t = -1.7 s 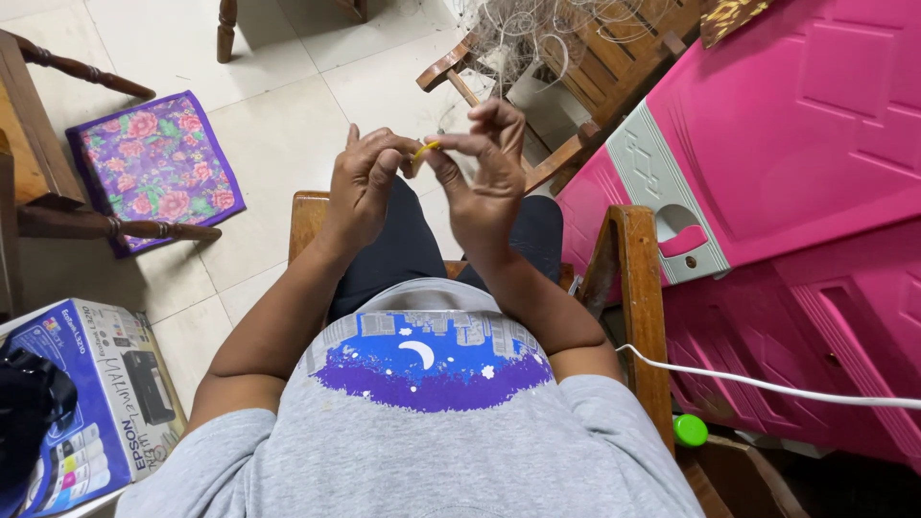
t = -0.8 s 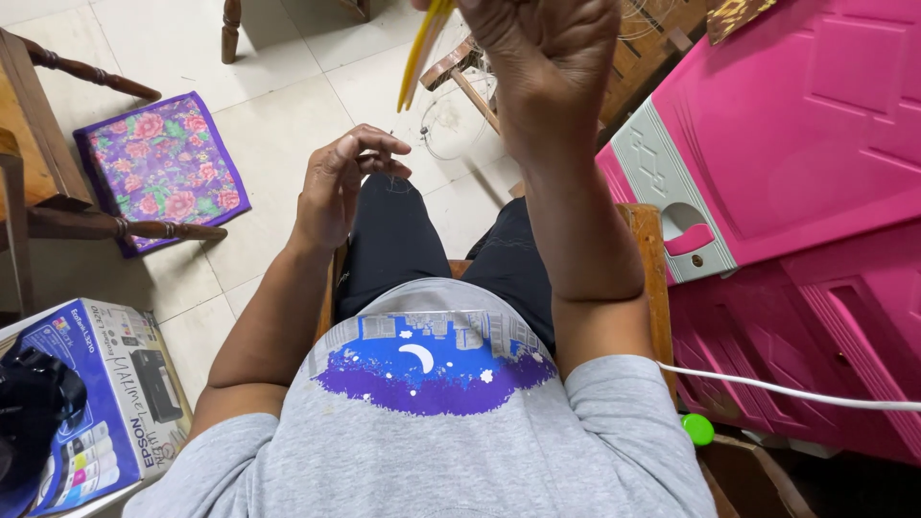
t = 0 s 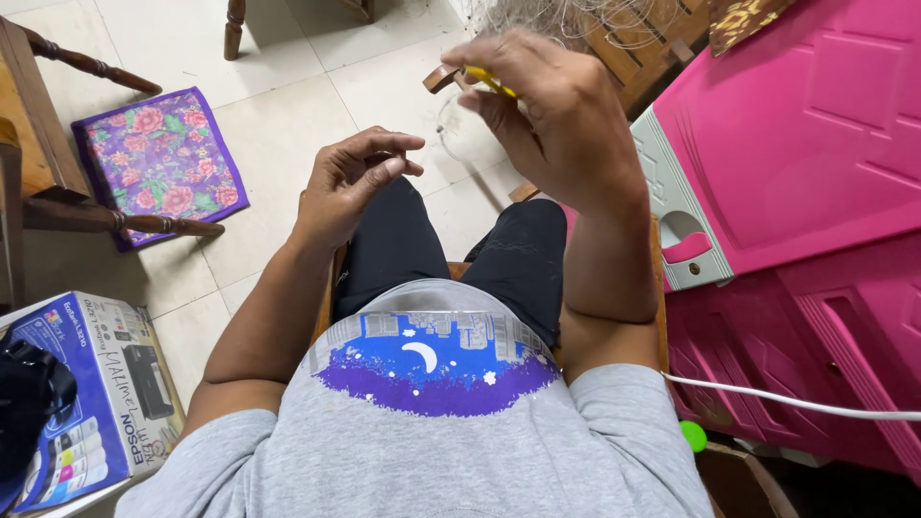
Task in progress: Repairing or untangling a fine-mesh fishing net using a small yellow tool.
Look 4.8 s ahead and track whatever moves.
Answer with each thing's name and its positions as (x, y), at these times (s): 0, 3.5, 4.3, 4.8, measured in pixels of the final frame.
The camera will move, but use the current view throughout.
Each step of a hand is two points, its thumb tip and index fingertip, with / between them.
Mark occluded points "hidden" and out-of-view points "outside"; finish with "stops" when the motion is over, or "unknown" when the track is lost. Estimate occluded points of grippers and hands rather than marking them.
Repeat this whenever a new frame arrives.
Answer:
yellow netting needle: (486, 79) outside (470, 146) (501, 190)
fine-mesh fishing net: (540, 22) outside outside outside
left hand: (402, 160)/(420, 142) (369, 139)/(372, 145) (353, 138)/(343, 148) (375, 146)/(365, 152)
right hand: (466, 79)/(448, 59) outside (434, 145)/(428, 134) (447, 205)/(435, 200)

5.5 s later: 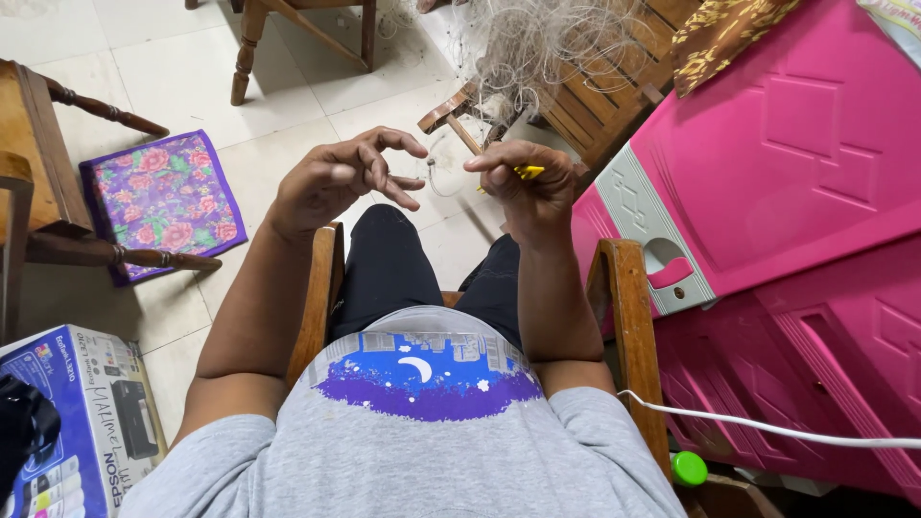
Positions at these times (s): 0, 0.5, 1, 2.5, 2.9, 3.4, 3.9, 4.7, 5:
yellow netting needle: (524, 173) (520, 176) (517, 176) (488, 182) (492, 153) (524, 109) (496, 56) (432, 87) (417, 77)
fine-mesh fishing net: (540, 50) (530, 53) (535, 52) (566, 34) (540, 29) (538, 14) (534, 5) (545, 11) (550, 13)
left hand: (351, 178)/(379, 190) (410, 190)/(391, 208) (400, 191)/(377, 193) (384, 127)/(366, 127) (395, 113)/(380, 115) (383, 102)/(367, 104) (339, 87)/(352, 84) (347, 108)/(364, 103) (360, 107)/(371, 106)
right hand: (493, 166)/(473, 167) (496, 170)/(475, 166) (486, 171)/(467, 170) (471, 173)/(467, 187) (474, 147)/(465, 160) (516, 106)/(508, 70) (495, 68)/(490, 29) (437, 94)/(429, 81) (426, 80)/(418, 49)

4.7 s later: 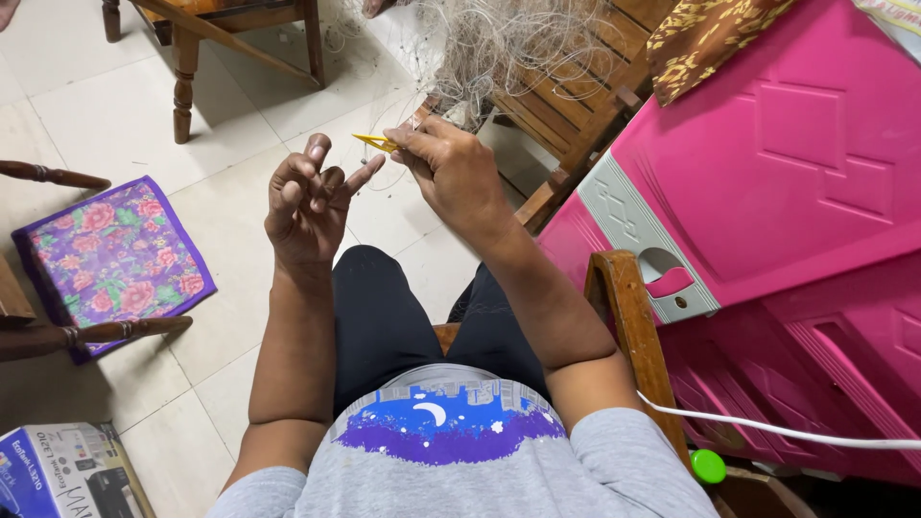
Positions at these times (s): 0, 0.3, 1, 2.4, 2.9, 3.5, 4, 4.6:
yellow netting needle: (386, 144) (367, 141) (423, 92) (328, 228) (320, 230) (319, 230) (301, 225) (310, 226)
fine-mesh fishing net: (504, 50) (510, 50) (520, 35) (481, 78) (465, 92) (482, 69) (490, 55) (478, 52)
left hand: (290, 189)/(309, 178) (305, 181)/(318, 177) (338, 174)/(339, 180) (360, 186)/(379, 206) (350, 189)/(363, 206) (352, 191)/(368, 207) (330, 187)/(345, 206) (347, 185)/(360, 197)
right hand: (393, 150)/(382, 137) (378, 142)/(363, 111) (424, 85)/(421, 82) (553, 444)/(509, 466) (513, 421)/(472, 429) (511, 395)/(457, 380) (473, 195)/(413, 181) (333, 256)/(334, 241)

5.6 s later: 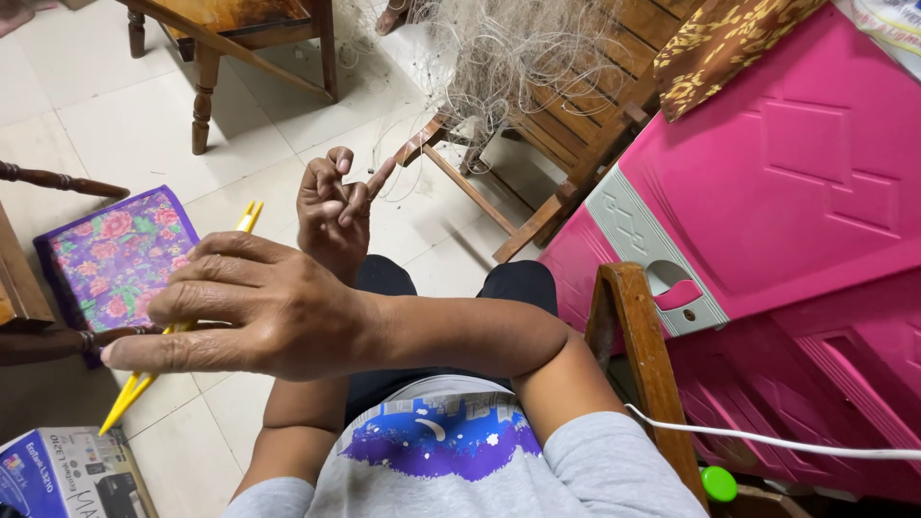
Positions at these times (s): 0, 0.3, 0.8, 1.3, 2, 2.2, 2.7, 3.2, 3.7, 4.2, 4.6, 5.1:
yellow netting needle: (181, 319) (266, 363) (399, 214) (393, 199) (399, 187) (471, 197) (410, 166) (413, 159) (427, 146) (410, 156) (359, 282) (329, 373)
fine-mesh fishing net: (507, 60) (503, 58) (498, 55) (504, 59) (515, 63) (513, 62) (518, 70) (521, 71) (523, 68) (525, 65) (537, 66) (564, 64)
left hand: (343, 200)/(327, 195) (331, 183)/(326, 192) (333, 189)/(335, 189) (344, 183)/(347, 191) (375, 176)/(381, 193) (373, 175)/(371, 195) (364, 178)/(366, 195) (367, 177)/(378, 191) (355, 176)/(346, 192) (376, 187)/(344, 200) (370, 170)/(350, 200) (385, 183)/(353, 201)
right hand: (155, 336)/(116, 352) (225, 399)/(183, 409) (394, 211)/(387, 189) (396, 205)/(392, 184) (400, 189)/(398, 179) (485, 213)/(485, 210) (419, 179)/(421, 184) (405, 165)/(408, 172) (418, 156)/(412, 160) (404, 165)/(397, 171) (361, 257)/(337, 218) (301, 366)/(247, 333)

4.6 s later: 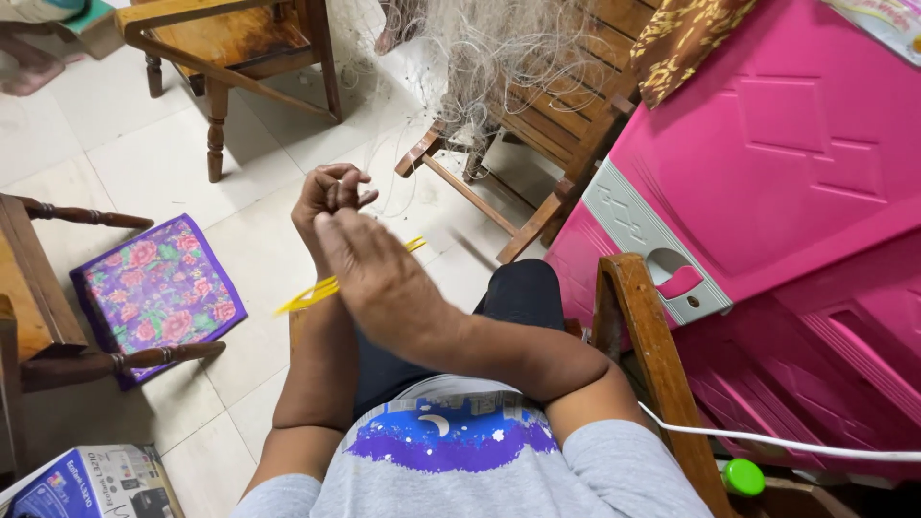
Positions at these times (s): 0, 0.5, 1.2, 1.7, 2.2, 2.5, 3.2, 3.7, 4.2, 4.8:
yellow netting needle: (340, 282) (300, 362) (359, 153) (480, 150) (529, 191) (540, 173) (561, 162) (458, 178) (440, 182) (492, 223)
fine-mesh fishing net: (504, 65) (523, 59) (528, 56) (536, 52) (542, 66) (535, 54) (540, 59) (531, 75) (545, 67) (539, 72)
left hand: (353, 178)/(336, 208) (363, 187)/(333, 207) (387, 181)/(363, 174) (372, 157)/(358, 194) (382, 158)/(360, 197) (378, 160)/(363, 198) (375, 160)/(360, 199) (381, 163)/(357, 204) (392, 168)/(368, 205) (394, 171)/(369, 211)
right hand: (341, 258)/(314, 222) (272, 356)/(217, 326) (372, 190)/(345, 135) (471, 152)/(445, 161) (565, 212)/(581, 201) (566, 192)/(575, 194) (597, 164)/(597, 158) (453, 175)/(433, 173) (446, 179)/(431, 173) (501, 239)/(492, 235)

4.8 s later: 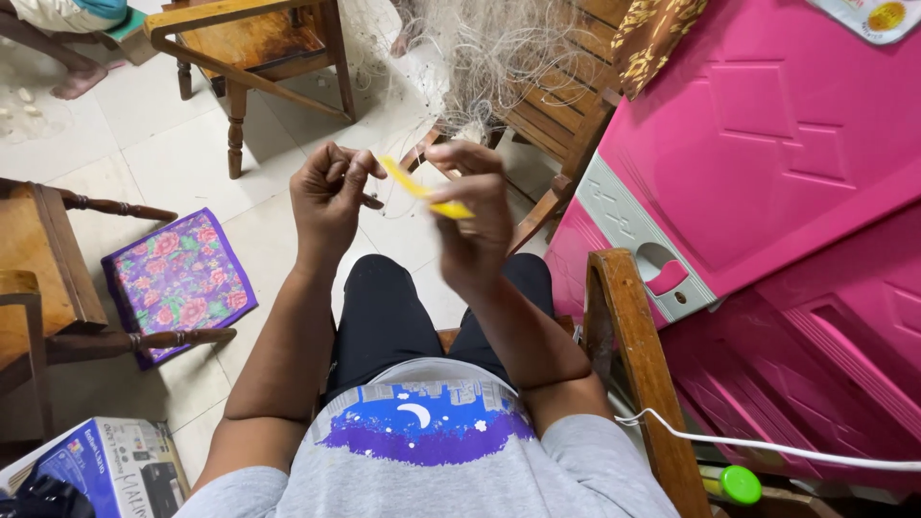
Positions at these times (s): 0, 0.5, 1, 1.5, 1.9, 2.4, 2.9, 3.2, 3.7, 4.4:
yellow netting needle: (426, 193) (433, 219) (411, 254) (388, 212) (398, 217) (393, 215) (372, 191) (392, 157) (454, 54) (555, 88)
fine-mesh fishing net: (501, 58) (503, 63) (502, 65) (488, 58) (490, 62) (488, 62) (493, 64) (492, 64) (459, 71) (368, 87)
left hand: (364, 153)/(340, 191) (360, 154)/(338, 193) (366, 178)/(339, 212) (358, 208)/(328, 223) (393, 226)/(349, 236) (339, 195)/(356, 221) (350, 191)/(365, 228) (389, 190)/(376, 223) (356, 187)/(348, 206) (417, 235)/(403, 233)
right hand: (432, 207)/(429, 206) (406, 220)/(397, 214) (377, 262)/(366, 262) (400, 211)/(385, 213) (396, 209)/(391, 203) (392, 206)/(396, 204) (376, 195)/(369, 175) (397, 152)/(393, 149) (508, 15)/outside (573, 72)/(580, 36)

